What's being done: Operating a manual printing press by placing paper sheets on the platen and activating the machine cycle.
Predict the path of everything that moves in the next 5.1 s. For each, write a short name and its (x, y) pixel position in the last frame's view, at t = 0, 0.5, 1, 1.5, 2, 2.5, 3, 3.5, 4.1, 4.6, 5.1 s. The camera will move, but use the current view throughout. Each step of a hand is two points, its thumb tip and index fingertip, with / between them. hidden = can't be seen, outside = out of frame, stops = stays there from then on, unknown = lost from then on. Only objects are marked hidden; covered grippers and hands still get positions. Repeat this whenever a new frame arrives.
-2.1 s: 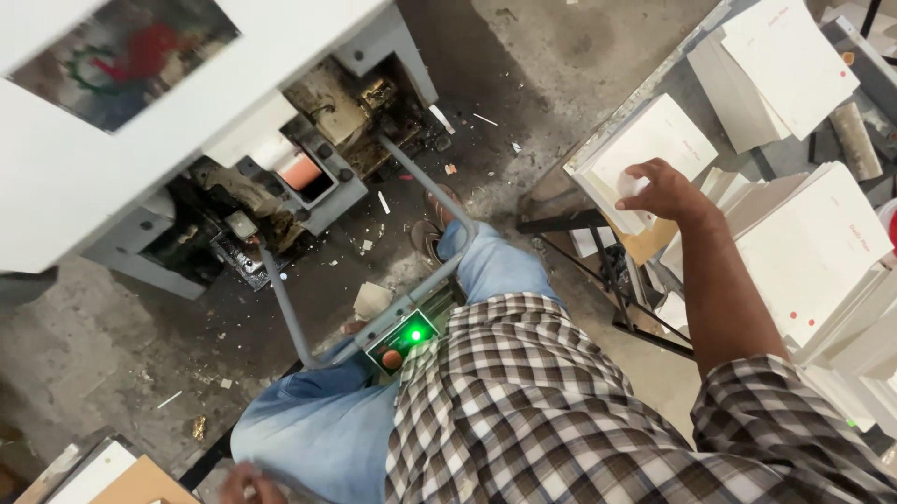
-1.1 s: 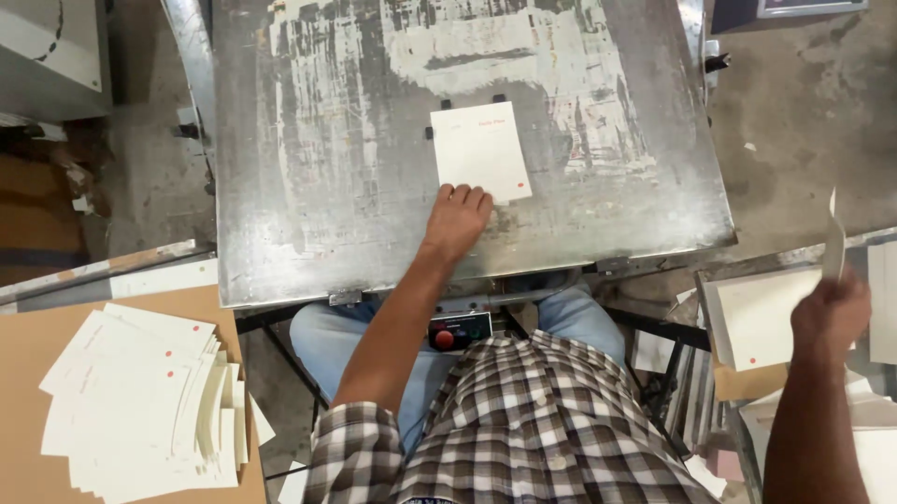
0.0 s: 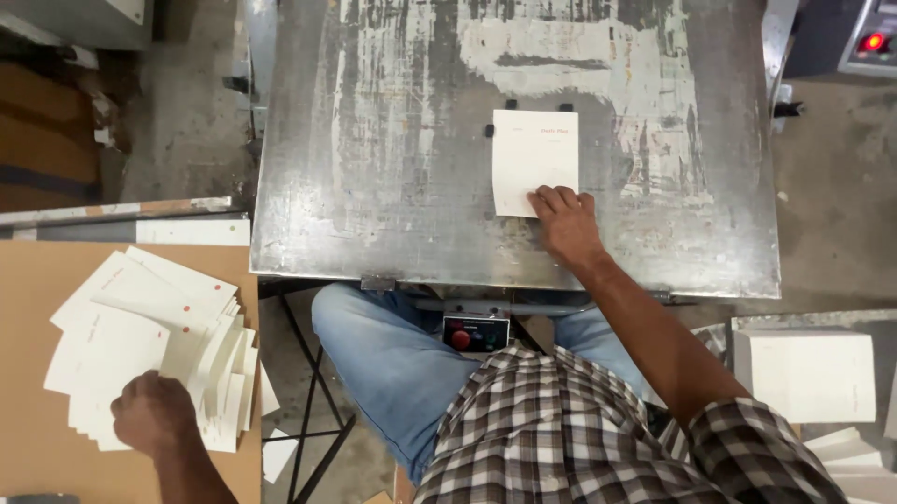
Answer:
white printed paper sheet: (106, 356) (130, 335) (130, 335) (130, 335) (130, 335) (130, 335) (130, 335) (130, 335) (130, 335) hidden hidden
white printed paper sheet: (535, 162) (532, 156) (543, 146) hidden hidden hidden (542, 64) (525, 151) (194, 188) (123, 361) (136, 356)
white printed paper sheet: (827, 378) (827, 378) (827, 378) (827, 378) (843, 322) (840, 334) (821, 351) (872, 328) (562, 172) (532, 154) (540, 161)
left hand: (156, 385)/(161, 385) (278, 380)/(265, 365) (381, 437)/(382, 424) (359, 400)/(353, 387) unknown
right hand: (549, 222)/(534, 195) (528, 220)/(543, 176) (537, 154)/(559, 115) (558, 144)/(575, 111) (723, 336)/(784, 324) (751, 357)/(778, 340) (759, 370)/(765, 355) (836, 355)/(834, 345) (563, 234)/(553, 203) (548, 218)/(533, 187) (525, 227)/(532, 185)

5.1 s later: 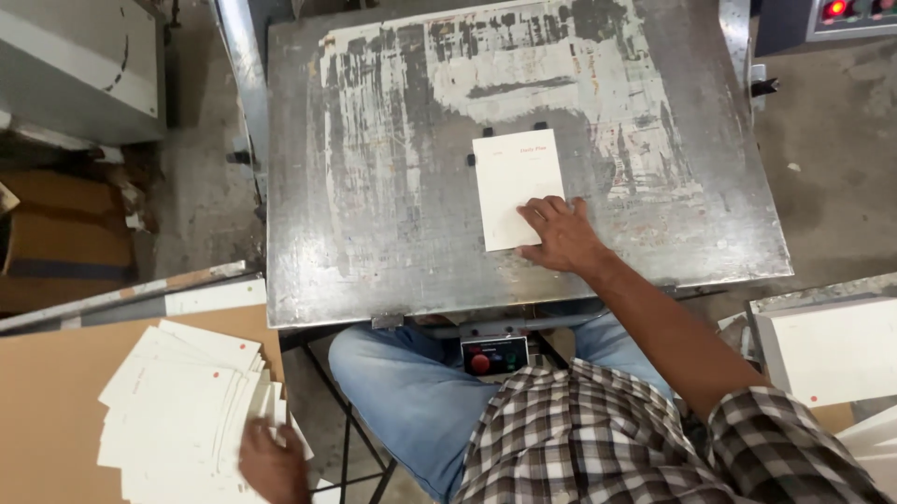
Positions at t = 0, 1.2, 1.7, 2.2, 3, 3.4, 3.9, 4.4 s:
white printed paper sheet: (520, 188) hidden hidden hidden (537, 194) (354, 195) (165, 424) (203, 433)
white printed paper sheet: (838, 350) (838, 350) (856, 354) (861, 356) (890, 293) (579, 204) (525, 195) (525, 195)
right hand: (524, 249)/(525, 209) (694, 305)/(724, 285) (769, 375)/(803, 355) (783, 382)/(804, 359) (862, 325)/(862, 317) (585, 254)/(576, 225) (552, 247)/(529, 221) (545, 246)/(526, 221)

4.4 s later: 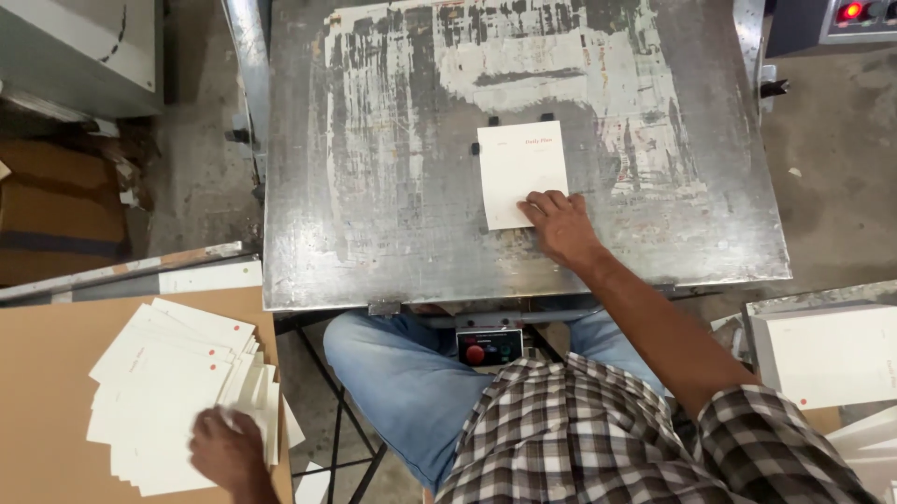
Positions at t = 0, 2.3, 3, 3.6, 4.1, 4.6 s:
white printed paper sheet: (523, 174) hidden (538, 185) (294, 218) (94, 401) (187, 387)
white printed paper sheet: (838, 356) (848, 341) outside (575, 201) (538, 180) (537, 186)
left hand: (230, 412)/(219, 415) (325, 364)/(324, 362) (526, 248)/(524, 230) (215, 238)/(214, 240) (125, 459)/(132, 462) (266, 417)/(254, 412)
right hand: (542, 227)/(524, 202) (772, 367)/(795, 342) outside (583, 252)/(576, 224) (561, 232)/(543, 208) (542, 244)/(538, 207)

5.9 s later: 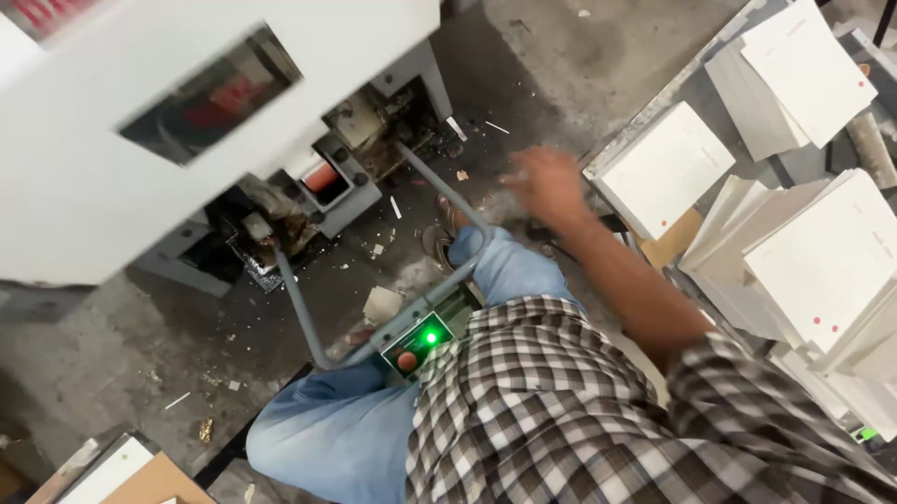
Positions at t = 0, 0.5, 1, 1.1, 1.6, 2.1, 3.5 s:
white printed paper sheet: hidden hidden hidden hidden (309, 172) (303, 194) outside
white printed paper sheet: (669, 168) (671, 151) (670, 158) (667, 155) (695, 150) (626, 51) (298, 202)
right hand: (506, 186)/(512, 159) (633, 207)/(651, 169) (639, 212)/(646, 179) (640, 207)/(649, 177) (678, 193)/(670, 177) (632, 99)/(625, 95) (348, 251)/(330, 205)

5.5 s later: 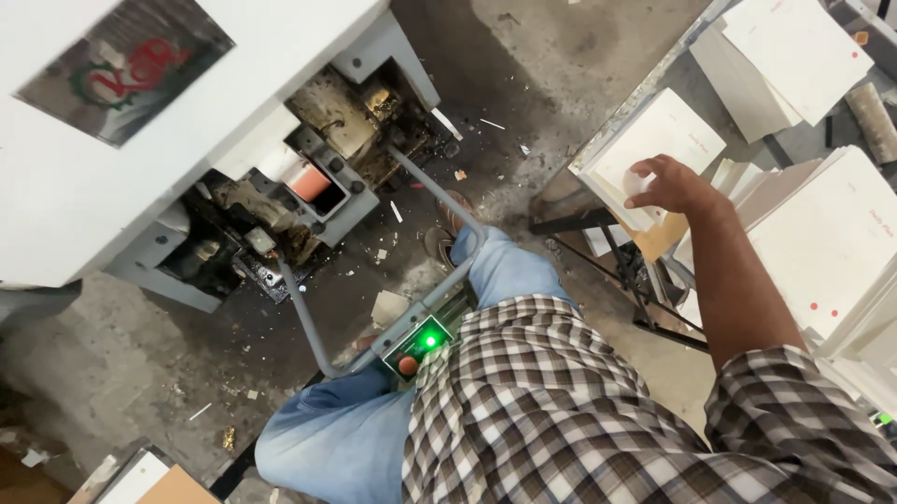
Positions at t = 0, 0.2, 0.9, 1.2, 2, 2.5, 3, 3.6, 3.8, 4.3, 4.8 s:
white printed paper sheet: hidden hidden (289, 228) (249, 247) outside outside stops
white printed paper sheet: (660, 148) (656, 151) (693, 115) (557, 74) (246, 248) (261, 245) (268, 254) hidden hidden hidden hidden
white printed paper sheet: hidden hidden (659, 174) (659, 174) (659, 174) (659, 174) (659, 174) (659, 174) (659, 174) (671, 151) (664, 158)
right hand: (628, 206)/(633, 172) (627, 205)/(630, 174) (692, 148)/(689, 144) (592, 109)/(586, 97) (358, 236)/(326, 227) (360, 253)/(328, 227) (315, 258)/(305, 209) (326, 205)/(313, 163) (498, 206)/(503, 175) (633, 210)/(645, 173) (632, 215)/(637, 182)

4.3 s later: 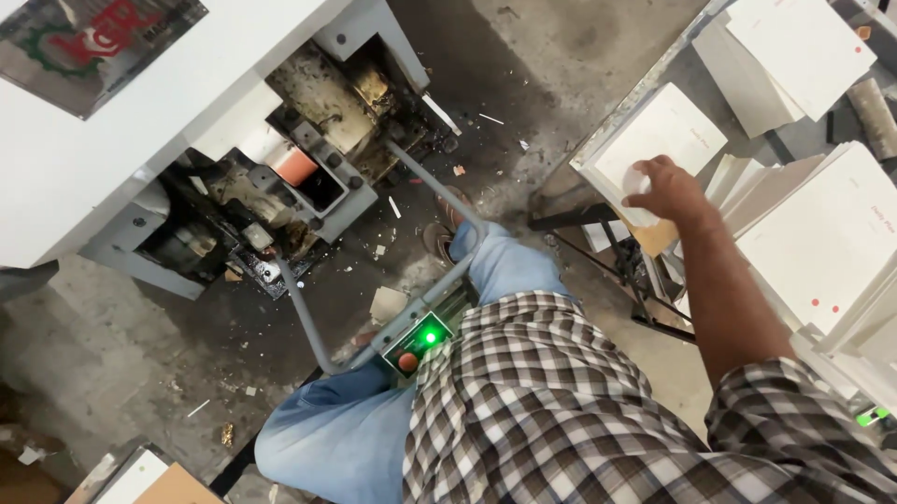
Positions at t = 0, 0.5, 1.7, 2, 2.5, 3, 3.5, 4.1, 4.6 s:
white printed paper sheet: hidden hidden (115, 344) outside outside outside outside hidden hidden
white printed paper sheet: (662, 144) (655, 152) (344, 164) (293, 210) (278, 218) (279, 229) (281, 227) hidden hidden
white printed paper sheet: hidden hidden (666, 169) (666, 169) (666, 169) (666, 169) (666, 169) (666, 169) (676, 147)
right hand: (624, 203)/(637, 168) (624, 208)/(629, 177) (422, 186)/(399, 171) (378, 224)/(342, 215) (366, 234)/(329, 223) (335, 258)/(319, 215) (285, 234)/(294, 191) (465, 210)/(466, 180) (635, 205)/(654, 167)

